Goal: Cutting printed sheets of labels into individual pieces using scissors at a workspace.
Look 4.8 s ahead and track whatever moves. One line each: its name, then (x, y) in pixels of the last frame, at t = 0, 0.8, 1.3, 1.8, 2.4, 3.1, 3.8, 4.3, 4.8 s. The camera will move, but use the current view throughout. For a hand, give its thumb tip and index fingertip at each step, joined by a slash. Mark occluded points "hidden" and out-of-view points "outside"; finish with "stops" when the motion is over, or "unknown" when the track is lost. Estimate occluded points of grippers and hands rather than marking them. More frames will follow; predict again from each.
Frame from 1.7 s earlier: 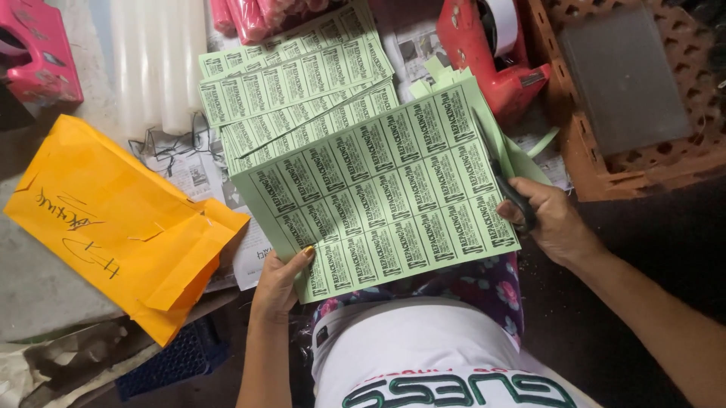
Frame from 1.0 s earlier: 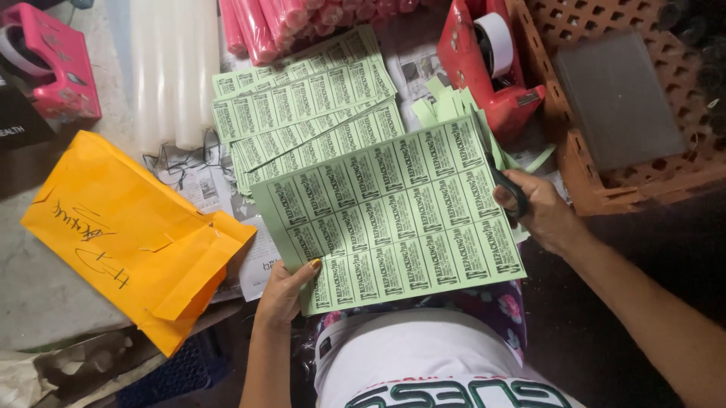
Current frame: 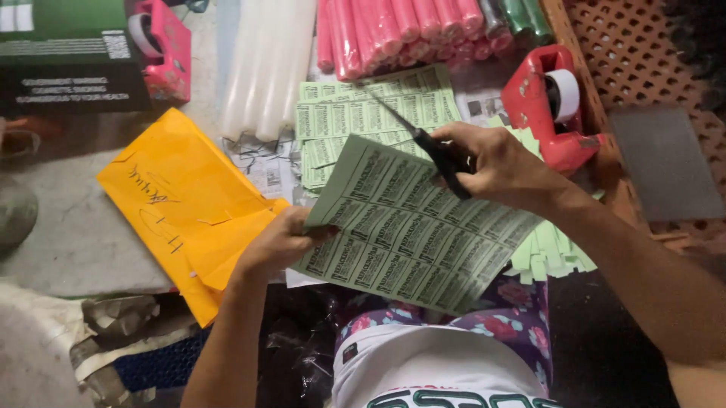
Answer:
black-handled scissors: (431, 147) (456, 191) (480, 229) (548, 269) (538, 256) (533, 257) (541, 254) (550, 244) (551, 236)
green printed label sheet: (414, 224) (385, 214) (376, 233) (365, 227) (385, 191) (385, 196) (407, 202) (421, 213) (425, 218)
left hand: (334, 236)/(328, 240) (354, 268)/(360, 262) (339, 280)/(335, 277) (315, 275)/(304, 269) (331, 240)/(324, 237) (331, 243)/(325, 237) (348, 243)/(340, 247) (358, 246)/(357, 244) (360, 250)/(359, 249)
right hand: (436, 182)/(421, 143) (422, 195)/(442, 198) (470, 259)/(476, 232) (559, 299)/(536, 275) (554, 285)/(526, 261) (541, 289)/(523, 263) (545, 282)/(531, 269) (557, 264)/(530, 257) (567, 257)/(532, 252)

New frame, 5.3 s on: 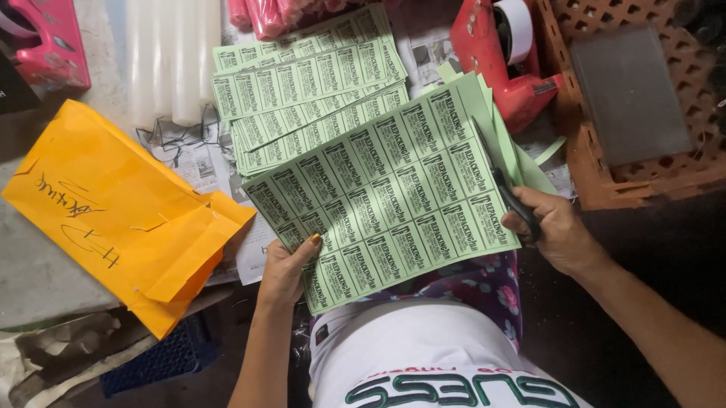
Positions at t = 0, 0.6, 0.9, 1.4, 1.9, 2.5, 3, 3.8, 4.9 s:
black-handled scissors: (506, 190) (500, 167) (497, 150) (512, 121) (426, 147) (396, 129) (484, 220) (419, 228) (401, 230)
green printed label sheet: (383, 195) (389, 195) (395, 196) (345, 154) (314, 99) (326, 195) (321, 197) (305, 132) (307, 152)
left hand: (318, 240)/(318, 239) (323, 230)/(322, 225) (326, 226)/(325, 223) (292, 218)/(288, 207) (263, 242)/(253, 215) (300, 231)/(300, 224) (292, 238)/(293, 227) (285, 190)/(284, 186) (290, 207)/(290, 207)
right hand: (503, 216)/(494, 207) (490, 181)/(487, 176) (486, 163)/(482, 165) (489, 139)/(490, 128) (385, 150)/(405, 137) (386, 166)/(397, 133) (498, 256)/(482, 227) (430, 261)/(417, 236) (409, 258)/(400, 243)

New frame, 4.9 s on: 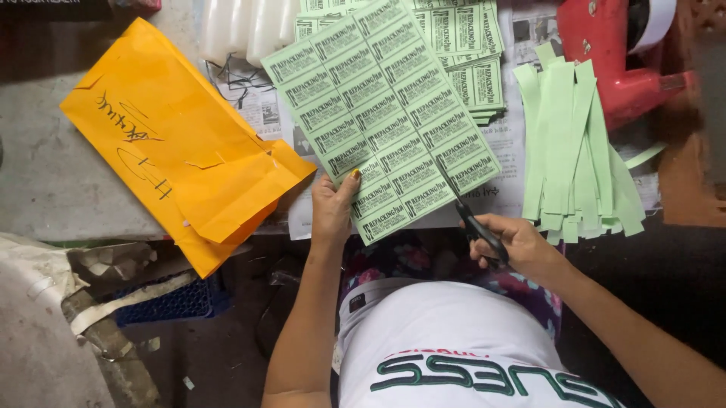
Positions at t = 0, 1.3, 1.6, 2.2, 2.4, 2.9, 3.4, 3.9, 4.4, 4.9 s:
black-handled scissors: (467, 215) (452, 189) (448, 180) (443, 165) (442, 163) (440, 154) (439, 140) (436, 129) (434, 129) (455, 120)
green printed label sheet: (381, 119) (393, 142) (394, 143) (393, 146) (394, 147) (396, 164) (400, 169) (402, 176) (398, 178) (398, 161)
left hand: (354, 173)/(352, 173) (368, 189)/(365, 188) (370, 191)/(367, 191) (371, 193)/(369, 191) (369, 193)/(368, 192) (376, 198)/(375, 196) (382, 199)/(382, 195) (383, 205)/(383, 200) (379, 207)/(378, 202) (364, 211)/(367, 203)
right hand: (473, 244)/(462, 228) (451, 210)/(441, 208) (446, 200)/(439, 196) (442, 181)/(438, 184) (438, 183)/(436, 184) (434, 172)/(434, 174) (434, 152)/(437, 164) (429, 138)/(436, 155) (423, 139)/(430, 150) (427, 135)/(441, 132)

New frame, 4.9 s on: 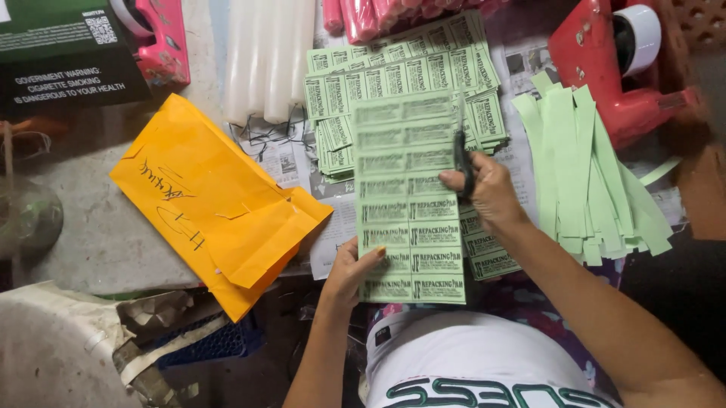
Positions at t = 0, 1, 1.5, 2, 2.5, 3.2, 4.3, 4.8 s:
black-handled scissors: (462, 153) (541, 201) (503, 183) (511, 191) (535, 207) (528, 227) (500, 251) (473, 252)
green printed label sheet: (410, 198) (399, 83) (404, 93) stops
green printed label strip: (481, 232) (481, 232) (481, 232) (470, 194) (418, 109) (413, 80) (400, 81) (400, 81)
left hand: (383, 245)/(386, 236) (337, 104)/(317, 95) (424, 179)/(416, 165) (453, 190)/(448, 183) (392, 107)/(403, 101) (349, 136)/(388, 93) (431, 144)/(429, 119) (308, 250)/(308, 243)
right hand: (436, 170)/(450, 164) (510, 220)/(524, 202) (490, 210)/(509, 183) (493, 217)/(510, 189) (514, 229)/(530, 203) (510, 263)/(523, 229) (490, 288)/(496, 252) (471, 295)/(470, 254)

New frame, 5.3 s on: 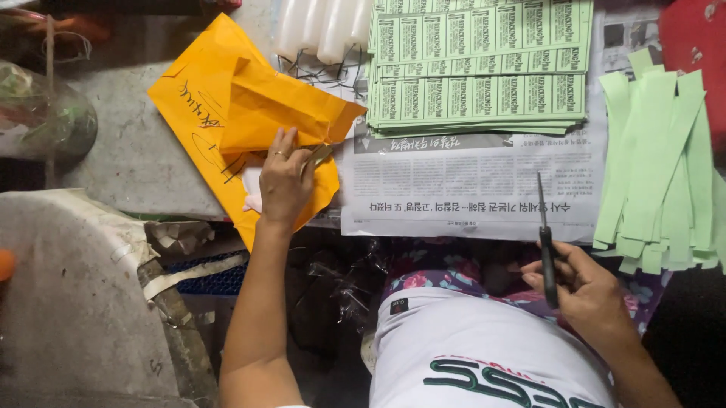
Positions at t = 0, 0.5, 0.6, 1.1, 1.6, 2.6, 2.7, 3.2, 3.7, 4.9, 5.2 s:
black-handled scissors: (546, 243) (536, 235) (535, 236) (531, 236) (532, 235) (529, 236) (529, 237) (530, 236) (515, 226) (622, 200) (629, 199)
green printed label sheet: (321, 154) (319, 157) (320, 156) (319, 156) (319, 156) (320, 155) (319, 156) (319, 154) (345, 205) (488, 203) (493, 214)
left hand: (311, 162)/(311, 155) (315, 170)/(305, 166) (315, 169)/(307, 164) (313, 169)/(307, 162) (314, 168)/(306, 164) (311, 168)/(306, 160) (310, 167)/(306, 160) (298, 161)/(301, 163) (396, 188)/(398, 188) (374, 239)/(371, 249) (396, 258)/(398, 253)
right hand: (528, 283)/(536, 244) (519, 278)/(526, 243) (518, 278)/(526, 242) (517, 278)/(524, 241) (516, 277)/(523, 244) (515, 278)/(521, 244) (515, 277)/(521, 244) (515, 278)/(521, 244) (501, 261)/(508, 227) (596, 234)/(626, 199) (602, 238)/(628, 205)

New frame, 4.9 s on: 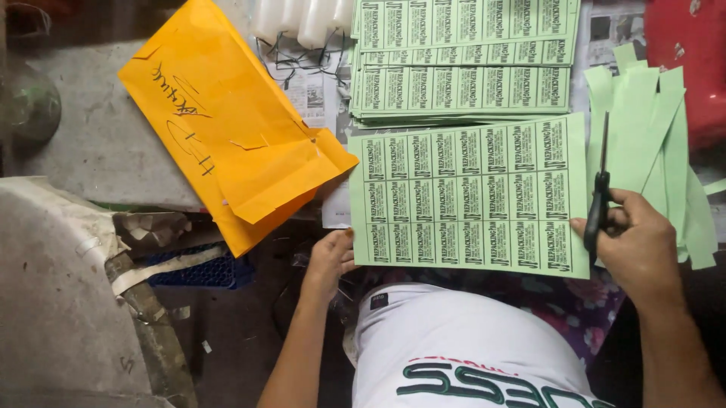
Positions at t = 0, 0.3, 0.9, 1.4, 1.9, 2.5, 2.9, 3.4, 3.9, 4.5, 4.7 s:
black-handled scissors: (599, 195) (605, 194) (637, 183) (691, 246) (650, 245) (655, 234) (657, 233) (652, 232) (638, 229) (643, 233) (659, 227)
green printed label sheet: (468, 196) (473, 207) (479, 203) (459, 137) (469, 104) (481, 99) (483, 98) (481, 102) (478, 108) (478, 123) (483, 135)
left hand: (353, 232)/(351, 241) (376, 250)/(378, 245) (388, 229)/(387, 227) (376, 176)/(369, 176) (378, 155)/(360, 154) (392, 150)/(392, 156) (393, 149)/(391, 158) (391, 151)/(389, 156) (390, 154)/(390, 160) (386, 164)/(386, 161) (388, 166)/(389, 162)
right hand: (573, 228)/(602, 194) (578, 232)/(604, 200) (604, 220)/(628, 185) (680, 277)/(674, 245) (657, 280)/(626, 243) (662, 266)/(631, 229) (668, 267)/(631, 231) (658, 270)/(628, 231) (637, 265)/(618, 234) (628, 254)/(623, 236) (641, 247)/(630, 230)

